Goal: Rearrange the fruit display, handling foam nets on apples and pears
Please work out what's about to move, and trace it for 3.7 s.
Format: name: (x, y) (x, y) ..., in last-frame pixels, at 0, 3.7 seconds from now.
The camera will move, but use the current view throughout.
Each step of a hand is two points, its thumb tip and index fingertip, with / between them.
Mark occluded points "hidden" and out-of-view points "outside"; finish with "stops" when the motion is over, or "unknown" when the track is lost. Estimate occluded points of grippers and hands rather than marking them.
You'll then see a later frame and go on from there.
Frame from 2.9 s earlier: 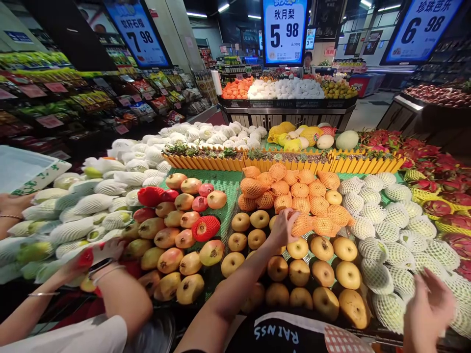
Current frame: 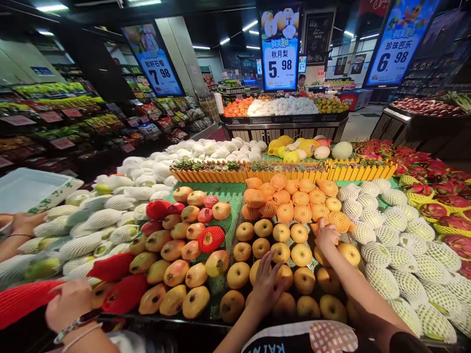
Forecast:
orange foam net: (320, 227) (268, 268)
left hand: (280, 277)/(285, 262) (261, 264)/(259, 261)

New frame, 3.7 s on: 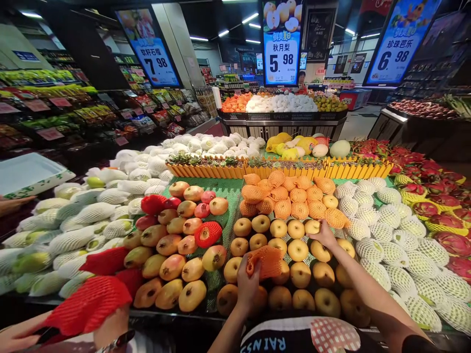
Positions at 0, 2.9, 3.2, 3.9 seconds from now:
yellow-brown pear: (336, 218) (293, 257) (316, 255) (331, 228)
orange foam net: (337, 218) (281, 259) (292, 268) (263, 266)
left hand: (259, 258)/(256, 255) (302, 272)/(279, 244) (280, 265)/(291, 262) (252, 271)/(262, 258)
right hand: (308, 233)/(316, 223) (312, 250)/(317, 235) (322, 253)/(314, 246) (328, 238)/(327, 221)

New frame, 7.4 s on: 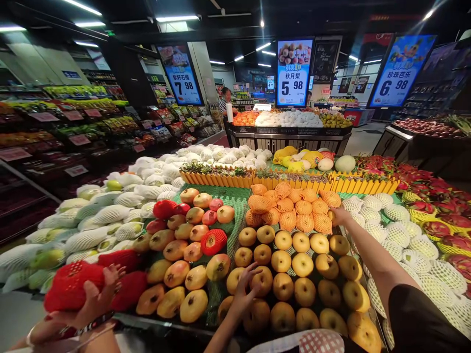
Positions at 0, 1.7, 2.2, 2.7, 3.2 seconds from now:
yellow-brown pear: (334, 216) (293, 287) (284, 279) (275, 271) (266, 263)
orange foam net: hidden (295, 285) (301, 275) (306, 267) (311, 259)
left hand: (260, 283)/(261, 275) (297, 301)/(297, 277) unknown
right hand: (334, 227)/(329, 211) (301, 310)/(290, 288) unknown

